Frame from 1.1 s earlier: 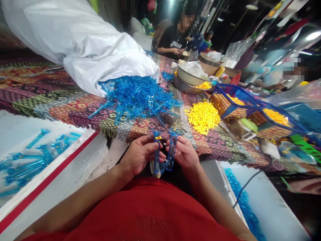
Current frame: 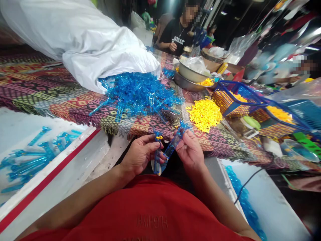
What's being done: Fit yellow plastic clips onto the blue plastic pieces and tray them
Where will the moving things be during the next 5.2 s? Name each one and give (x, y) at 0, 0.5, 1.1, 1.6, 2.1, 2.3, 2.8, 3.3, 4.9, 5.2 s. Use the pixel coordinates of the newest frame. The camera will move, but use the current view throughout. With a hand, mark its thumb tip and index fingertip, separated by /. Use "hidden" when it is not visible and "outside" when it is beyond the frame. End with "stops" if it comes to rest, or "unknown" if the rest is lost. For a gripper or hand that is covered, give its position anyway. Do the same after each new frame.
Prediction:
blue plastic half-shell with yellow clip: (157, 153) (156, 153) (155, 153) (154, 156) (151, 155) (150, 151) (150, 148) (154, 143) (153, 144) (159, 137)
blue plastic cover half: (174, 142) (174, 136) (179, 134) (168, 129) (163, 125) (169, 132) (165, 144) (163, 144) (154, 144) (160, 137)
left hand: (161, 144)/(162, 140) (161, 148)/(163, 139) (160, 147)/(160, 142) (160, 148)/(161, 144) (157, 145)/(156, 142) (152, 141)/(154, 138) (154, 143)/(155, 134) (159, 143)/(161, 133) (155, 134)/(157, 124) (158, 142)/(159, 136)
right hand: (183, 133)/(183, 131) (182, 133)/(181, 131) (184, 126)/(185, 125) (175, 114)/(181, 118) (170, 108)/(176, 114) (172, 120)/(174, 122) (168, 141)/(162, 137) (164, 140)/(161, 135) unknown

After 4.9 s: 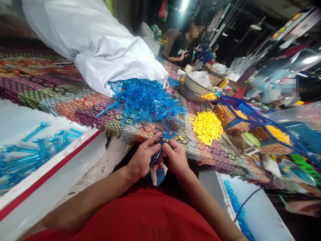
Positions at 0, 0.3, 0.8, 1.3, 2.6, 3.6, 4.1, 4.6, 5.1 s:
blue plastic half-shell with yellow clip: (159, 153) (165, 147) (164, 147) (160, 154) (178, 164) (165, 155) (161, 160) (161, 162) (156, 174)
blue plastic cover half: (160, 153) (166, 147) (165, 147) (161, 154) (179, 164) (166, 155) (162, 160) (162, 162) (157, 174)
left hand: (163, 144)/(163, 133) (165, 153)/(165, 146) (164, 156)/(163, 158) (166, 147)/(166, 143) (175, 170)/(178, 164) (165, 161)/(165, 156) (162, 163)/(162, 161) (165, 167)/(163, 168) (168, 164)/(167, 171)

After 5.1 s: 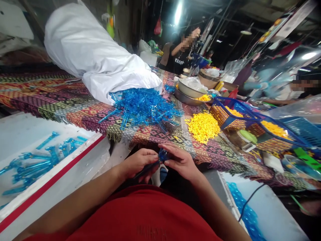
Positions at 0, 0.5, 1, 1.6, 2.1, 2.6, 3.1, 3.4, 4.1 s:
blue plastic half-shell with yellow clip: (149, 166) (150, 165) (148, 165) (158, 158) (158, 156) (161, 154) (167, 154) (175, 155) (176, 149)
blue plastic cover half: (150, 166) (151, 165) (149, 165) (159, 158) (159, 156) (162, 153) (168, 153) (175, 154) (178, 149)
left hand: (160, 157)/(160, 165) (160, 157)/(159, 164) (157, 162)/(159, 167) (160, 162)/(158, 160) (159, 159)/(159, 158) (155, 157)/(155, 156) (171, 156)/(169, 153) (174, 156)/(173, 154) (165, 156)/(163, 151)
right hand: (165, 163)/(162, 146) (165, 161)/(160, 151) (163, 162)/(159, 151) (164, 162)/(159, 150) (164, 158)/(160, 154) (169, 158)/(165, 146) (175, 156)/(170, 146) (178, 157)/(176, 149) (197, 146)/(196, 139)

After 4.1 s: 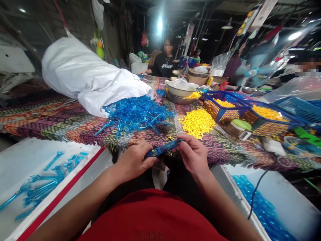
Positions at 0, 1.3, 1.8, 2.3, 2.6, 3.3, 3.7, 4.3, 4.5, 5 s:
blue plastic half-shell with yellow clip: (164, 149) (15, 179) hidden hidden hidden hidden hidden hidden hidden hidden
blue plastic cover half: (165, 148) (15, 179) hidden hidden hidden hidden hidden hidden hidden hidden
translucent blue plastic piece: (104, 127) (104, 127) (104, 127) (104, 127) (105, 123) (131, 141) (145, 151) (146, 154) (147, 153) (147, 150)
small yellow plastic clip: (171, 138) (171, 138) (171, 138) (171, 138) (171, 138) (171, 138) (171, 138) (166, 140) (160, 142) (153, 147)
left hand: (154, 157)/(152, 153) (31, 171)/(26, 178) (68, 163)/(65, 169) (71, 140)/(73, 140) (106, 125)/(105, 125) (138, 136)/(135, 133) (151, 147)/(150, 144) (152, 149)/(151, 148) (154, 149)/(153, 147) (154, 148)/(153, 143)
right hand: (181, 143)/(179, 137) (153, 164)/(153, 162) (150, 165)/(151, 167) (147, 165)/(148, 168) (154, 172)/(153, 174) (172, 138)/(170, 140) (174, 137)/(173, 139) (168, 138)/(167, 141) (162, 141)/(160, 143) (157, 147)/(156, 147)

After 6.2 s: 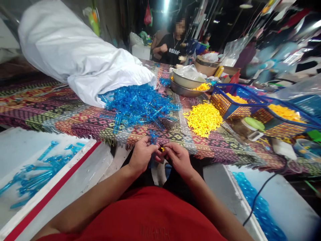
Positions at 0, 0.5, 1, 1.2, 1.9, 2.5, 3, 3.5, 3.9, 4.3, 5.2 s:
translucent blue plastic piece: (152, 147) (152, 128) (147, 134) stops
translucent blue plastic piece: (117, 123) (117, 123) (116, 117) (108, 115) (143, 141) (151, 154) (148, 152) (147, 153) (147, 153) (150, 154) (149, 155)
small yellow plastic clip: (162, 149) (170, 148) (167, 148) (166, 147) (155, 145) (157, 153) (155, 156) (152, 160) (153, 161) (155, 165) (154, 165)
left hand: (159, 145)/(158, 141) (151, 131)/(155, 129) (115, 120)/(115, 119) (109, 120)/(110, 115) (140, 148)/(143, 137) (154, 156)/(160, 154) (154, 156)/(154, 151) (151, 157)/(151, 153) (152, 158)/(151, 155) (154, 161)/(154, 155) (155, 160)/(153, 154)
right hand: (166, 148)/(163, 149) (174, 146)/(171, 148) (170, 146)/(168, 148) (168, 145)/(167, 147) (158, 145)/(155, 144) (162, 153)/(158, 153) (158, 156)/(155, 158) (154, 160)/(154, 161) (154, 162)/(155, 162) (158, 165)/(158, 162) (157, 164)/(156, 165)

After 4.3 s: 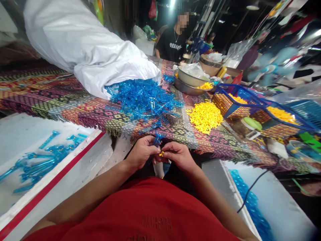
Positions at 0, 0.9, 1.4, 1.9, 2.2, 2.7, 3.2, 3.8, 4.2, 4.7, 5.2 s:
translucent blue plastic piece: (156, 145) (155, 146) (155, 146) (159, 148) (161, 148) (162, 148) (164, 148) (165, 147) stops
small yellow plastic clip: (161, 154) (160, 154) (160, 155) (164, 148) stops
left hand: (161, 150)/(160, 145) (161, 150)/(159, 145) (161, 150)/(159, 146) (163, 150)/(168, 146) (165, 152)/(168, 145) (166, 152)/(168, 144) (168, 152)/(170, 145) (169, 152)/(174, 146) (170, 153)/(175, 147) (170, 151)/(171, 151) (169, 151)/(170, 151)
right hand: (164, 154)/(164, 152) (163, 154)/(162, 154) (164, 154)/(162, 157) (168, 147)/(167, 149) (168, 147)/(168, 150) (171, 146)/(170, 148) (171, 146)/(170, 148) (170, 147)/(170, 149) (172, 146)/(172, 149) (172, 149)/(170, 152) (172, 150)/(168, 151)

